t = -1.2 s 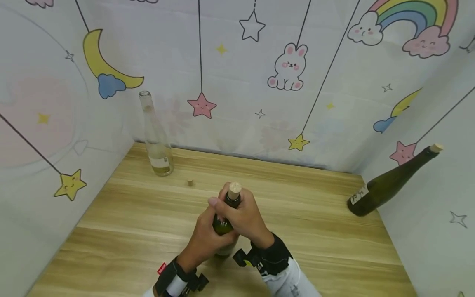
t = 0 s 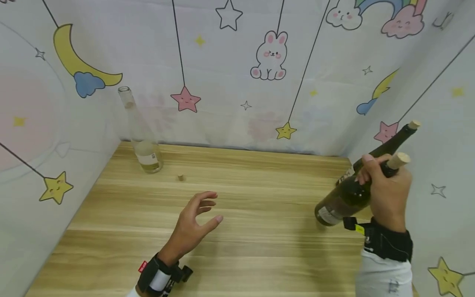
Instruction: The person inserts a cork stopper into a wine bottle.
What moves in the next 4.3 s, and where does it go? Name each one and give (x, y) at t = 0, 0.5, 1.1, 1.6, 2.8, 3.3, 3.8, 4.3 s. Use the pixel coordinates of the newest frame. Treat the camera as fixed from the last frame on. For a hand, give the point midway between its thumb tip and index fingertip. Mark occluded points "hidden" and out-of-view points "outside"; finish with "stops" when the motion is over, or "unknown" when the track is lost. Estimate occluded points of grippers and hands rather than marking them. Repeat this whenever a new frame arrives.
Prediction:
wide dark green wine bottle: (351, 196) (379, 199) (379, 195) (376, 190) stops
left hand: (215, 203) (208, 201) (203, 200) (205, 200) (187, 191) (129, 140) (134, 128) (142, 134)
right hand: (360, 163) (395, 164) (393, 161) (389, 158) (433, 153) (407, 168) (419, 178) (400, 178)

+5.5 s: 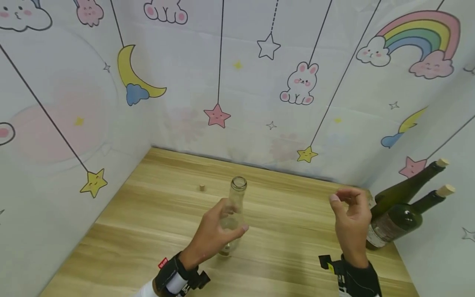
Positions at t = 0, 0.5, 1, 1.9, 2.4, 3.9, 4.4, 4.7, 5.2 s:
clear glass wine bottle: (232, 221) (242, 237) (242, 237) (239, 243) stops
small cork stopper: (202, 188) (202, 188) (202, 188) (208, 184) (211, 182) (258, 197) (257, 197) (257, 202) (255, 203)
left hand: (239, 214) (248, 230) (248, 231) (205, 215) (203, 214) (220, 216) (250, 228) (254, 231) (253, 233)
right hand: (330, 192) (308, 190) (274, 185) (197, 186) (199, 182) (252, 194) (242, 197) (246, 206) (246, 208)

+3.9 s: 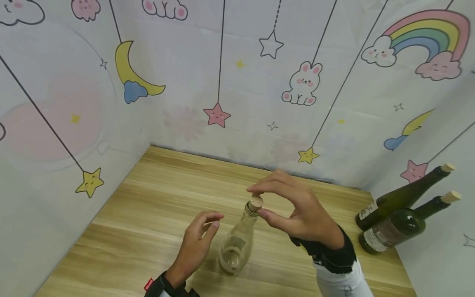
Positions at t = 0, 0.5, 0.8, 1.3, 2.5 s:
left hand: (218, 216) (249, 230) (252, 233) (252, 235) unknown
right hand: (250, 198) (240, 201) (244, 210) (245, 212) unknown

